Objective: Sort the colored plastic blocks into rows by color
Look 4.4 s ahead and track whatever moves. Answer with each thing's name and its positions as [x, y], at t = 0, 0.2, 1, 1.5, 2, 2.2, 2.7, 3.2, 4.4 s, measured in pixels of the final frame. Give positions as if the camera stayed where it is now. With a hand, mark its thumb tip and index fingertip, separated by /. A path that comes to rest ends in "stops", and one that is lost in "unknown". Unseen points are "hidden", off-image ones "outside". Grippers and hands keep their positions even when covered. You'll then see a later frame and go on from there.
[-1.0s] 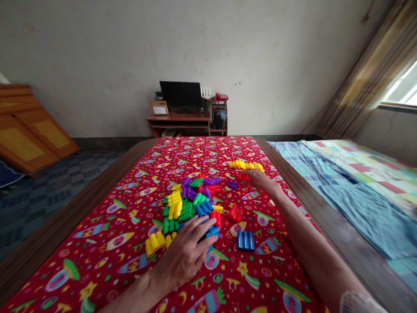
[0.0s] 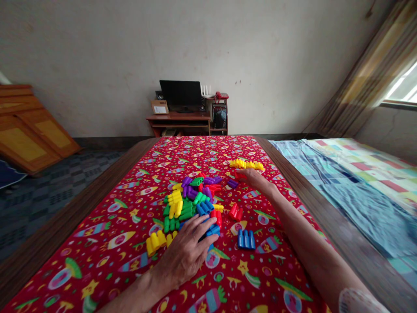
red plastic block: [236, 212] [236, 212] [242, 200] [245, 194] [250, 185] [252, 183] [254, 175] hidden [250, 175]
right hand: [240, 179]/[238, 179] [240, 179]/[238, 178] [253, 187]/[251, 187] [253, 194]/[240, 189] unknown

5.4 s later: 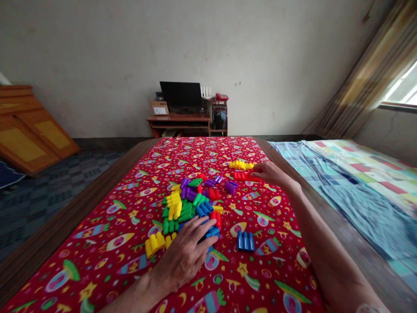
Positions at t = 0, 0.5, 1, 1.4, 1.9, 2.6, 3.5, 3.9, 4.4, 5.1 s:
red plastic block: [257, 177] [252, 181] [247, 185] [244, 188] [255, 175] [257, 178] stops
red plastic block: [214, 194] [214, 194] [214, 194] [214, 194] [214, 194] [214, 194] [245, 172] [246, 174] [245, 175] hidden
right hand: [250, 173]/[254, 178] [243, 175]/[244, 180] unknown

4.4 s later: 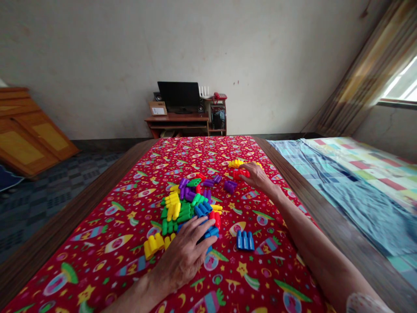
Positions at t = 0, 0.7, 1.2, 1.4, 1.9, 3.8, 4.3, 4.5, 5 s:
purple plastic block: [229, 187] [229, 187] [223, 198] hidden hidden [227, 197] stops
blue plastic block: [203, 209] [203, 209] [203, 209] [201, 202] [248, 191] stops
left hand: [204, 244]/[216, 241] [204, 244]/[216, 241] [206, 247]/[219, 238] [207, 249]/[221, 229] [191, 221]/[194, 205] [185, 217]/[192, 202] [186, 217]/[186, 197] [188, 217]/[190, 199] [188, 218]/[192, 199]
right hand: [240, 175]/[237, 171] [233, 176]/[231, 179] [227, 197]/[218, 200] [220, 194]/[220, 199] [220, 198]/[219, 202] [233, 197]/[236, 202] [196, 234]/[195, 231] [203, 223]/[204, 224] [261, 183]/[262, 190]

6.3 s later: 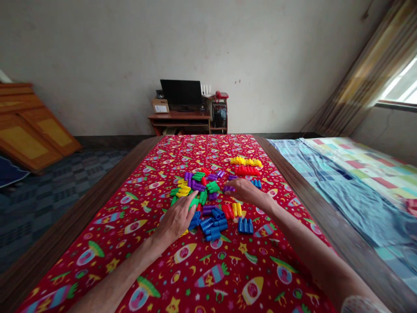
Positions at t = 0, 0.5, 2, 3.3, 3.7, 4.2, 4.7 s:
purple plastic block: [229, 189] [221, 194] [220, 195] [247, 198] stops
yellow plastic block: [237, 210] [237, 210] [237, 210] [237, 210] [237, 211] [250, 182] [258, 159]
right hand: [227, 193]/[225, 190] [230, 180]/[229, 179] [221, 199]/[218, 195] [250, 203]/[244, 195] [233, 218]/[226, 210] [253, 183]/[248, 181] [261, 158]/[260, 156]

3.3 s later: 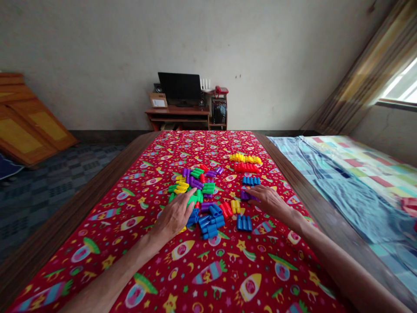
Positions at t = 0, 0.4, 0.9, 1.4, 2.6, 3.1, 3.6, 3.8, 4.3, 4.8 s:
yellow plastic block: [236, 207] [236, 209] [251, 180] [259, 156] [252, 157] [254, 158] stops
green plastic block: [208, 188] [208, 188] [208, 188] [208, 188] [208, 188] [208, 188] [208, 188] [210, 189] [214, 192] [230, 175]
right hand: [249, 201]/[244, 193] [232, 215]/[225, 207] [253, 181]/[248, 179] [261, 155]/[261, 153] [254, 162]/[247, 156] unknown

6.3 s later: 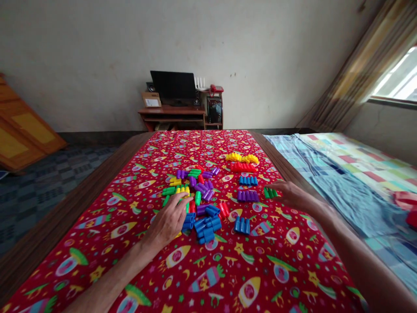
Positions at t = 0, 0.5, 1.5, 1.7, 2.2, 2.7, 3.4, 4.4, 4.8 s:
green plastic block: [270, 192] [252, 215] stops
blue plastic block: [242, 226] [242, 226] [238, 200] [247, 178] stops
red plastic block: [224, 209] [224, 209] [224, 209] [224, 209] [224, 209] [223, 209] [222, 210] [229, 203] [262, 163]
blue plastic block: [212, 210] [212, 210] [212, 210] [212, 210] [212, 210] [211, 211] [215, 205] stops
right hand: [273, 198]/[262, 192] [256, 221]/[246, 215] [241, 206]/[233, 195] [250, 183]/[245, 177] [246, 180]/[243, 178] [211, 227]/[202, 216] [225, 210]/[217, 202] [236, 200]/[234, 199] [262, 164]/[268, 168]

